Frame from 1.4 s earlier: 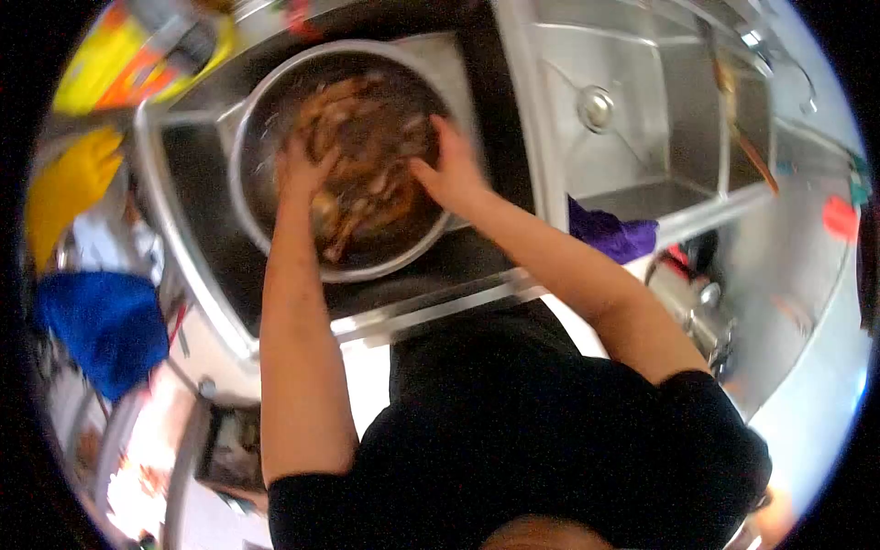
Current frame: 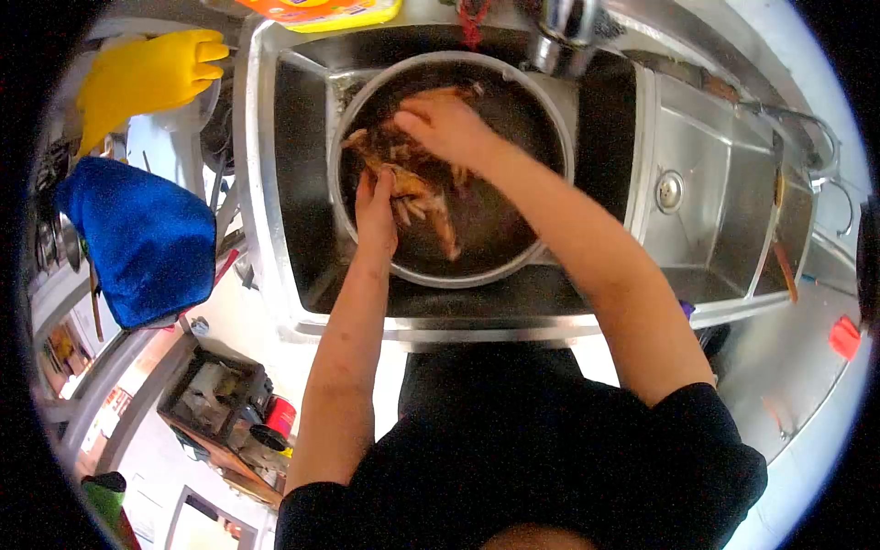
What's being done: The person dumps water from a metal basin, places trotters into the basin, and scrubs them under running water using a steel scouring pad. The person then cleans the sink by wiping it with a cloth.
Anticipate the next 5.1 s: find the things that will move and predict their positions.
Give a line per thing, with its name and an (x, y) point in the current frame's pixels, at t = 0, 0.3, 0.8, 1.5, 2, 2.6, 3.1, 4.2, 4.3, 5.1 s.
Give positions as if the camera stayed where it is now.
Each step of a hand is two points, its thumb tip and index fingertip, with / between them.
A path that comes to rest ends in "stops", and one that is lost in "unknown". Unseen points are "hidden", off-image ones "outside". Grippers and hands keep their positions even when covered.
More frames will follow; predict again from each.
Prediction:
large round metal basin: (454, 169) (454, 169) (454, 169) (454, 169) (454, 169) (449, 172) (494, 215) (678, 295) (683, 292) (643, 323)
bunch of browned trotters: (413, 168) (424, 168) (432, 202) (766, 267) (645, 183) stops
left hand: (388, 170)/(383, 169) (412, 181)/(389, 201) (422, 180)/(420, 169) (752, 243)/(724, 197) (648, 223)/(657, 185) (356, 217)/(345, 214) (376, 237)/(361, 230) (683, 305)/(685, 292) (689, 292)/(691, 276) (666, 393)/(628, 334)
right hand: (397, 122)/(408, 104) (426, 125)/(443, 112) (449, 182)/(442, 161) (772, 273)/(747, 242) (724, 238)/(740, 216) (557, 161)/(569, 147) (620, 203)/(633, 193) (711, 304)/(707, 295) (714, 307)/(709, 299) (679, 320)/(673, 308)

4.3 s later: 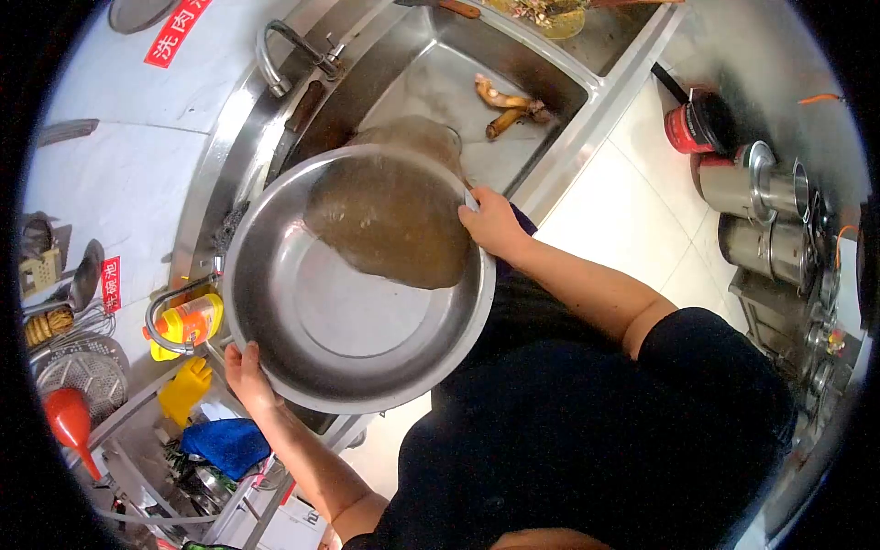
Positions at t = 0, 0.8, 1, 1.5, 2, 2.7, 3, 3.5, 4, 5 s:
large round metal basin: (359, 279) (311, 345) (315, 351) (360, 302) (319, 349) (282, 319) (268, 346) (293, 432) (381, 481) (350, 453)
left hand: (252, 343)/(249, 337) (204, 401)/(205, 394) (236, 413)/(237, 405) (347, 348)/(354, 349) (354, 363)/(358, 360) (374, 305)/(381, 300) (346, 336)/(353, 324) (332, 467)/(324, 460) (405, 538)/(398, 541) (361, 517)/(359, 515)
right hand: (460, 208)/(469, 200) (405, 281)/(417, 267) (405, 268)/(410, 253) (374, 203)/(353, 187) (235, 340)/(234, 335) (171, 387)/(174, 384) (164, 396)/(169, 400) (271, 389)/(285, 386) (301, 358)/(295, 348) (329, 329)/(330, 327)

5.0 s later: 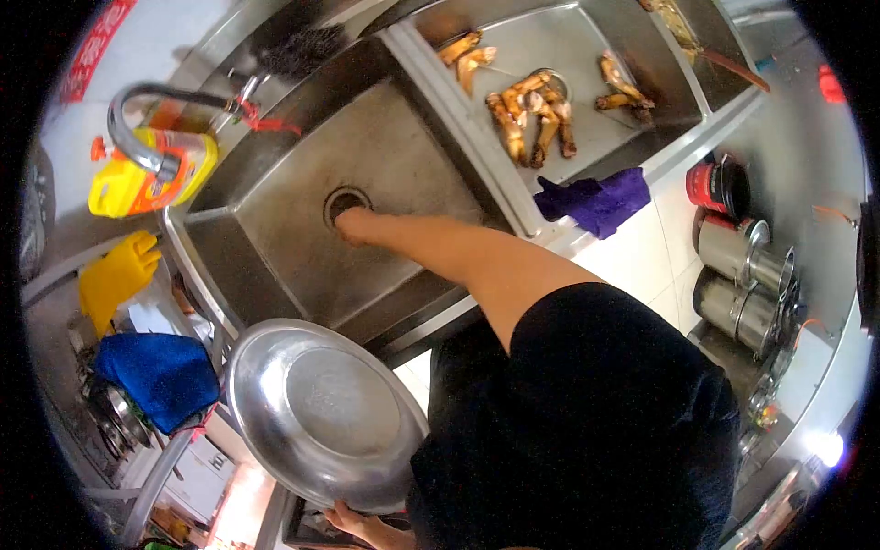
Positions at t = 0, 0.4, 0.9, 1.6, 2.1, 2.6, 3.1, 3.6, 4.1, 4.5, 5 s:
large round metal basin: (330, 412) (327, 406) (324, 406) (317, 406) (316, 404) (316, 402) (298, 373) (326, 240) (349, 210) stops
bunch of browned trotters: (531, 113) (531, 113) (531, 113) (531, 113) (531, 113) (531, 113) (531, 113) (531, 113) (531, 113) (524, 104) (515, 47)
left hand: (338, 502)/(329, 497) (333, 485)/(331, 483) (333, 481)/(333, 476) (330, 481)/(327, 477) unknown
right hand: (350, 238)/(350, 236) (547, 120)/(535, 121) (617, 63)/(610, 72) (390, 285)/(383, 278) (404, 309)/(397, 300) (449, 241)/(439, 236) (516, 208)/(502, 184) (514, 206)/(503, 187) (555, 125)/(564, 116) (544, 113)/(555, 106) (488, 174)/(459, 133)

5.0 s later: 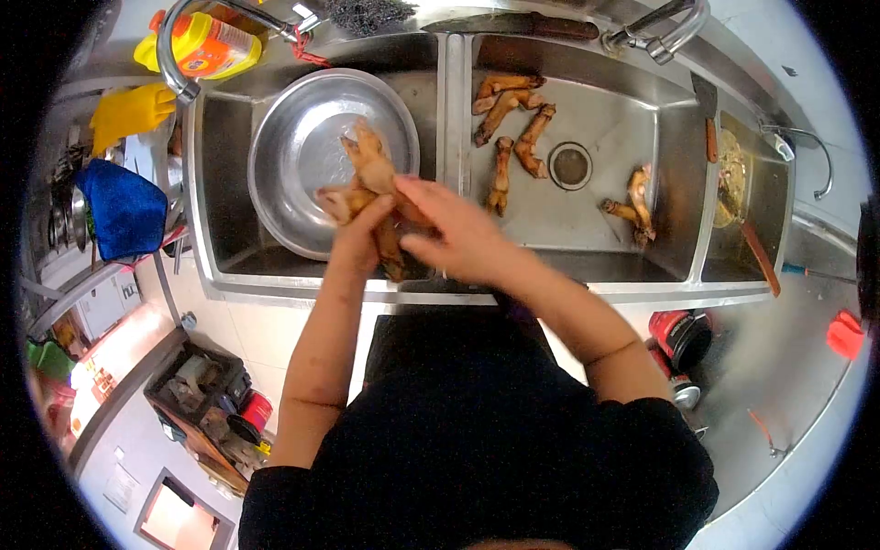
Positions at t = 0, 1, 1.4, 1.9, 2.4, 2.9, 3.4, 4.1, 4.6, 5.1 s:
bunch of browned trotters: (517, 131) (513, 135) (545, 156) (412, 166) (323, 173) stops
left hand: (392, 197)/(387, 169) (393, 228)/(397, 217) (403, 226)/(407, 214) (325, 196)/(348, 184) (357, 214)/(364, 206) (354, 185)/(385, 170) (300, 243)/(319, 238) (378, 224)/(394, 222) (300, 209)/(293, 194) (323, 214)/(317, 207)
right hand: (417, 224)/(413, 178) (525, 118)/(510, 95) (544, 163)/(553, 143) (408, 210)/(410, 166) (488, 179)/(505, 150) (419, 205)/(430, 155) (621, 215)/(627, 200) (461, 177)/(459, 150) (311, 132)/(305, 119) (330, 193)/(330, 179)

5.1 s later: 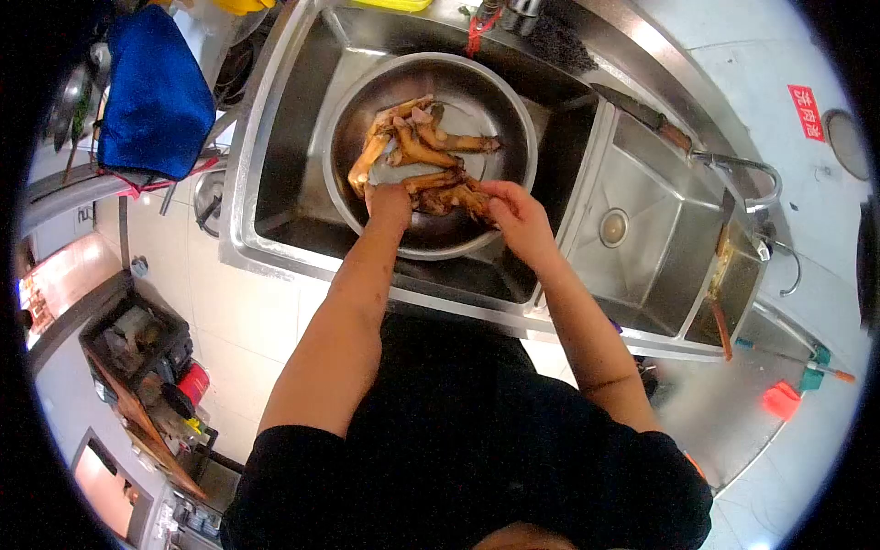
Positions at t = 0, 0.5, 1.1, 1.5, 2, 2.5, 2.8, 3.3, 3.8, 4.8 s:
single browned trotter: (366, 162) (443, 184) (444, 142) (443, 177) (517, 215) (517, 178) (502, 88) (566, 125) (496, 132) (524, 135)
steel scouring pad: (561, 44) (561, 44) (554, 39) (457, 152) (481, 99) (523, 52) outside (512, 50) (468, 94) (487, 61)
chrome faucet handle: hidden (524, 11) (524, 11) (524, 11) (524, 11) (524, 11) outside (520, 19) stops
left hand: (405, 205)/(394, 194) (436, 185)/(415, 187) (424, 183)/(412, 153) (409, 146)/(437, 149) (446, 183)/(455, 159) (441, 146)/(456, 158) (467, 131)/(445, 113) (499, 134)/(486, 105) (454, 112)/(444, 93) (454, 93)/(476, 104)
right hand: (491, 201)/(486, 185) (459, 199)/(461, 174) (545, 59)/(541, 33) (442, 189)/(453, 152) (467, 106)/(484, 99) (521, 68)/(539, 42) (517, 7)/outside (496, 43)/(516, 36) (459, 83)/(477, 64) (477, 57)/(495, 54)

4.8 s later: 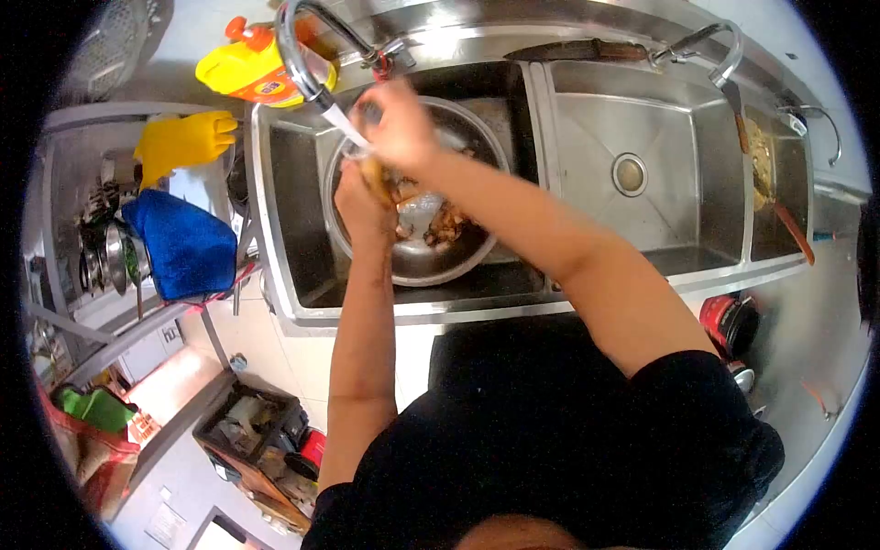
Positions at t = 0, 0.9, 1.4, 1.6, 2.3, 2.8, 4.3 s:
single browned trotter: (373, 176) (347, 167) (377, 172) (388, 163) (375, 172) (385, 170) (367, 204)
steel scouring pad: (371, 113) (429, 111) (383, 123) (387, 97) (406, 102) (384, 102) (469, 188)
left hand: (345, 161)/(372, 156) (324, 179)/(357, 168) (396, 162)/(392, 157) (400, 179)/(380, 165) (392, 178)/(369, 170) (346, 147)/(373, 145) (381, 212)/(363, 213)
right hand: (354, 120)/(367, 107) (407, 72)/(419, 72) (361, 134)/(366, 119) (372, 105)/(378, 90) (378, 84)/(394, 78) (364, 110)/(373, 95) (466, 159)/(471, 153)

